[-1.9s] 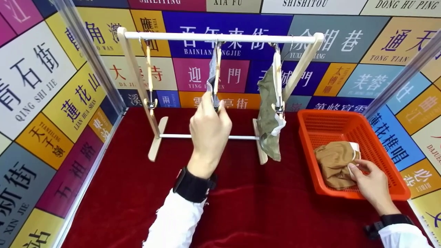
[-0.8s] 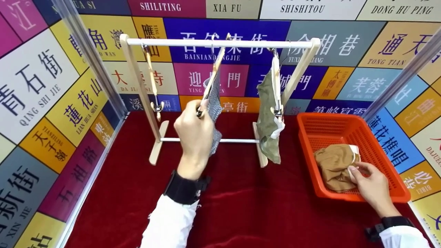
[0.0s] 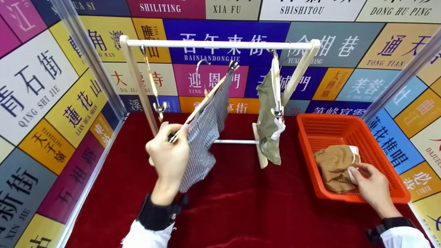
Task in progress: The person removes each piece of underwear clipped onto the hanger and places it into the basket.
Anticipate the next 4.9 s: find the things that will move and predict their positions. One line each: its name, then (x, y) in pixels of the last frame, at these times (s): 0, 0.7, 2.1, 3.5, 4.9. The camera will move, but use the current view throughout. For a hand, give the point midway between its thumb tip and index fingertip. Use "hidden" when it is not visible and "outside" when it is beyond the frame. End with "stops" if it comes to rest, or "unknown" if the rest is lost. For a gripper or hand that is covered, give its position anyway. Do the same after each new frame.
blue striped underwear: (205, 132) (205, 148) (207, 168) (226, 176) (247, 188)
wooden clip hanger: (206, 100) (207, 121) (204, 145) (229, 154) (253, 167)
left hand: (191, 123) (182, 140) (169, 150) (192, 159) (217, 165)
right hand: (356, 162) (358, 157) (345, 145) (320, 153) (305, 161)

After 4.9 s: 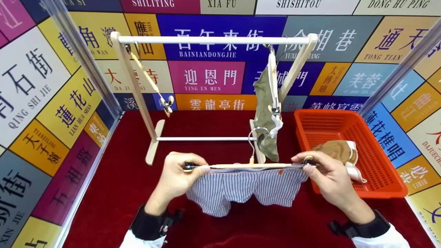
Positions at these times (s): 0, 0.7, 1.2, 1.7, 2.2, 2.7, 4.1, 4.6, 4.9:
blue striped underwear: (245, 187) (251, 188) (251, 190) (226, 202) stops
wooden clip hanger: (251, 165) (259, 166) (261, 166) (263, 166) (266, 167) (269, 167) (273, 172) (278, 171) (279, 172)
left hand: (214, 164) (220, 164) (224, 164) (226, 164) (229, 166) (231, 166) stops
right hand: (304, 158) (312, 159) (315, 160) (317, 160) (318, 159) (306, 162) (303, 171) (308, 172) (309, 172)

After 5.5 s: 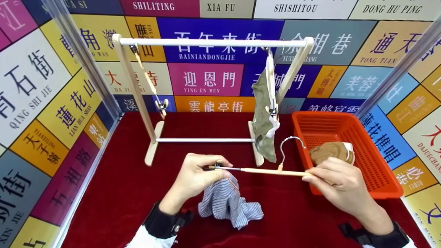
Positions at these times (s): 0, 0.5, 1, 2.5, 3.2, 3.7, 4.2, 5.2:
wooden clip hanger: (279, 172) (279, 171) (280, 171) (278, 172) (276, 173) (271, 172) (251, 172) (210, 169)
left hand: (235, 167) (235, 164) (236, 163) (246, 169) (246, 171) (240, 170) (220, 171) (182, 173)
right hand: (309, 173) (309, 172) (309, 173) (306, 173) (305, 174) (306, 169) (306, 167) (280, 180)

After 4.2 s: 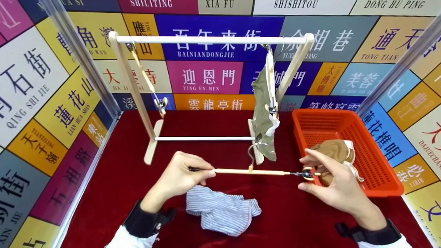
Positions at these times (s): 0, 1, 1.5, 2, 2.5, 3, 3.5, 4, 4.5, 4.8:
wooden clip hanger: (251, 172) (209, 168) (204, 162) (203, 156) (204, 154) (207, 154) (212, 156) (212, 157) (212, 151) (211, 148)
left hand: (220, 170) (181, 172) (178, 171) (180, 168) (183, 168) (187, 169) (193, 172) (193, 172) (194, 169) (195, 169)
right hand: (306, 166) (280, 179) (267, 190) (251, 199) (238, 209) (228, 214) (226, 209) (228, 212) (231, 212) (234, 211)

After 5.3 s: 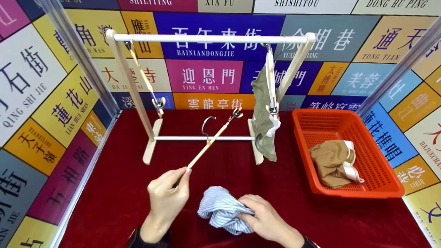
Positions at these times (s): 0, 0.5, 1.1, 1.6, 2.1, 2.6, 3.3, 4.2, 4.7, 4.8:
blue striped underwear: (224, 209) (239, 205) (264, 197) (298, 188) (328, 173) (338, 145) (325, 154) stops
wooden clip hanger: (209, 143) (207, 137) (208, 128) (210, 121) (211, 121) (208, 120) (206, 120) (208, 105) (204, 83) (204, 80)
left hand: (194, 166) (198, 160) (198, 152) (200, 145) (202, 146) (199, 145) (201, 142) (205, 127) (204, 105) (203, 102)
right hand: (241, 208) (256, 203) (282, 196) (319, 187) (348, 172) (350, 148) (339, 154) (328, 156) stops

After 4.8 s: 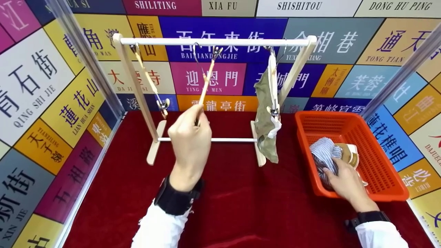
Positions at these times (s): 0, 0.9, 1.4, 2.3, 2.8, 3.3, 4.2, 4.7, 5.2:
wooden clip hanger: (207, 82) (210, 72) (213, 75) (209, 78) stops
olive green underwear: (265, 119) (265, 119) (265, 119) (265, 119) (265, 119) (265, 119) (265, 119) (265, 119) (260, 88)
left hand: (206, 103) (209, 90) (211, 93) (213, 107) (205, 122) (221, 137) (273, 117) (285, 109) (272, 103)

